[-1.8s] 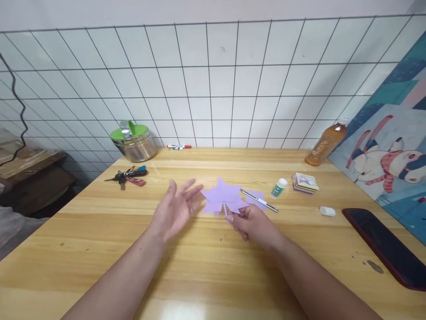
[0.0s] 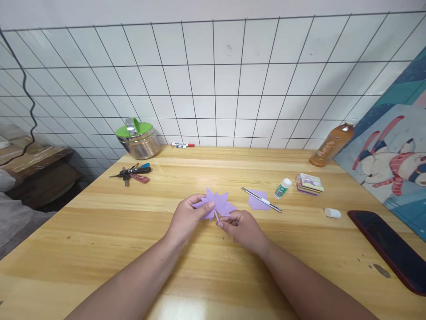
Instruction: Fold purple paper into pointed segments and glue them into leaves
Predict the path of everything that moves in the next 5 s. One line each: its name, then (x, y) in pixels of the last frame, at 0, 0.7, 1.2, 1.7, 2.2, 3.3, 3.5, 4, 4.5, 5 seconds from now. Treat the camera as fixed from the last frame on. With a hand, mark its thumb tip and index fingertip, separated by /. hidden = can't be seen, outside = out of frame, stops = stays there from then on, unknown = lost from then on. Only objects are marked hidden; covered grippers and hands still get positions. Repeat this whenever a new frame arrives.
purple origami maple leaf: (215, 204) (216, 201) (217, 199) (216, 199) (224, 198) (244, 184) (232, 188) (216, 203) stops
left hand: (216, 203)/(212, 199) (216, 202)/(213, 200) (215, 201)/(215, 198) (217, 203)/(214, 196) (208, 197)/(214, 187) (218, 204)/(222, 202) (219, 208)/(222, 192) (215, 202)/(216, 203) (216, 202)/(216, 201) (216, 202)/(209, 190)
right hand: (218, 223)/(218, 228) (219, 220)/(217, 225) (220, 218)/(220, 223) (221, 218)/(217, 220) (229, 207)/(224, 206) (239, 198)/(237, 204) (231, 204)/(227, 208) (219, 221)/(216, 225) (220, 219)/(217, 223) (220, 218)/(215, 219)

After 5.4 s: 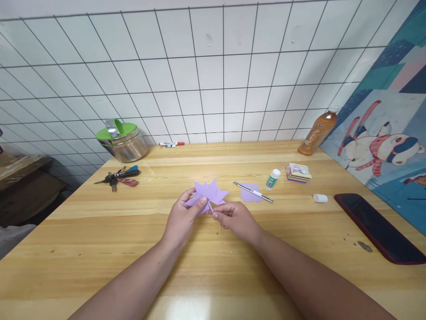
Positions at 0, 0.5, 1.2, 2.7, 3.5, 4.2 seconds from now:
purple origami maple leaf: (207, 196) (214, 192) (212, 193) (214, 186) (213, 188) (216, 186)
left hand: (206, 198)/(203, 187) (215, 204)/(215, 195) (208, 200)/(210, 193) (209, 199)/(212, 193) (207, 196)/(209, 194) (210, 199)/(211, 190)
right hand: (212, 215)/(208, 216) (216, 206)/(213, 206) (215, 209)/(212, 209) (217, 200)/(212, 198) (213, 206)/(211, 202) (218, 200)/(217, 201)

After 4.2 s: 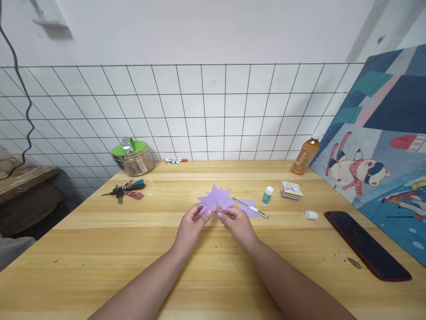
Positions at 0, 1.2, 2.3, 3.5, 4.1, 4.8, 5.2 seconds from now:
purple origami maple leaf: (216, 200) (221, 200) (204, 192) (212, 190) (220, 179) stops
left hand: (211, 211)/(212, 204) (216, 217)/(217, 217) (205, 209)/(206, 208) (214, 206)/(214, 206) (224, 192)/(224, 192) (221, 196)/(222, 195) (221, 197)/(221, 196)
right hand: (218, 213)/(217, 214) (231, 203)/(226, 198) (233, 203)/(229, 201) (223, 213)/(218, 214) (228, 208)/(225, 198) (229, 207)/(225, 201) (228, 208)/(224, 204)

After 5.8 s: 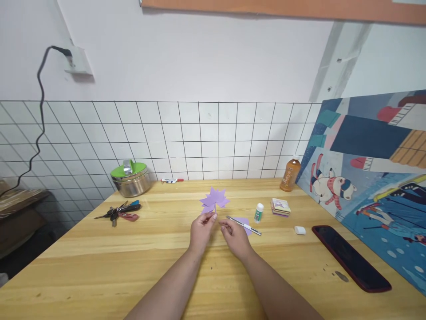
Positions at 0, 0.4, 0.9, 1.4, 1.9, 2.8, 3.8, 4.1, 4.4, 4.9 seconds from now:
purple origami maple leaf: (214, 200) (213, 200) (214, 199) (214, 201) (215, 200) (211, 200) (219, 210) (225, 214) (225, 218) (223, 211)
left hand: (216, 216)/(216, 214) (215, 215)/(217, 213) (217, 216)/(216, 214) (217, 216)/(217, 214) (217, 216)/(217, 215) (216, 215)/(218, 213) (223, 223)/(227, 222) (225, 227)/(231, 226) (226, 227)/(232, 224) (229, 226)/(231, 222)

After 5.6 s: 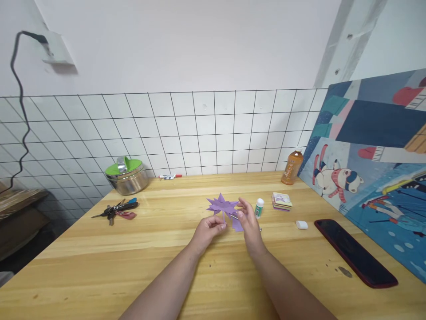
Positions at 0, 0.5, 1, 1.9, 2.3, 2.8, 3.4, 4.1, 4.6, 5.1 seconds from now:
purple origami maple leaf: (223, 207) (230, 211) (224, 214) (223, 214) (223, 216) (225, 217) (222, 217) (233, 206) (230, 206) (229, 206)
left hand: (227, 225)/(225, 226) (230, 232)/(227, 232) (223, 220)/(224, 216) (221, 217)/(224, 212) (221, 217)/(223, 213) (221, 217)/(222, 214) (219, 215)/(216, 204) (231, 224)/(230, 224) (229, 222)/(227, 219) (225, 220)/(226, 222)
right hand: (241, 211)/(240, 201) (234, 212)/(232, 211) (228, 215)/(226, 217) (224, 218)/(225, 210) (231, 214)/(230, 211) (231, 214)/(231, 217) (229, 217)/(231, 223) (242, 209)/(240, 213) (240, 211)/(238, 216) (236, 213)/(237, 213)

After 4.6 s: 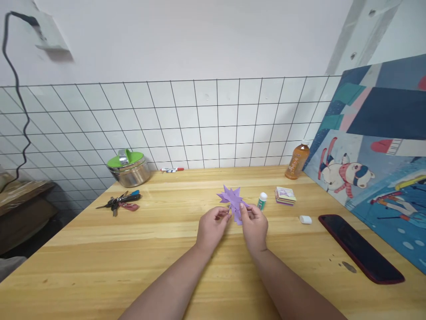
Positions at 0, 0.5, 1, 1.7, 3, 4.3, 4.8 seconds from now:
purple origami maple leaf: (232, 200) (231, 200) (221, 194) (226, 198) (227, 200) (239, 192) (239, 192)
left hand: (230, 216)/(229, 212) (227, 214)/(228, 215) (222, 210)/(222, 209) (225, 212)/(227, 211) (224, 209)/(224, 204) (221, 207)/(224, 207) (221, 207)/(224, 209)
right hand: (242, 204)/(240, 210) (238, 207)/(239, 206) (252, 204)/(249, 197) (229, 212)/(226, 206) (228, 212)/(226, 208) (238, 205)/(236, 201) (237, 205)/(236, 201)

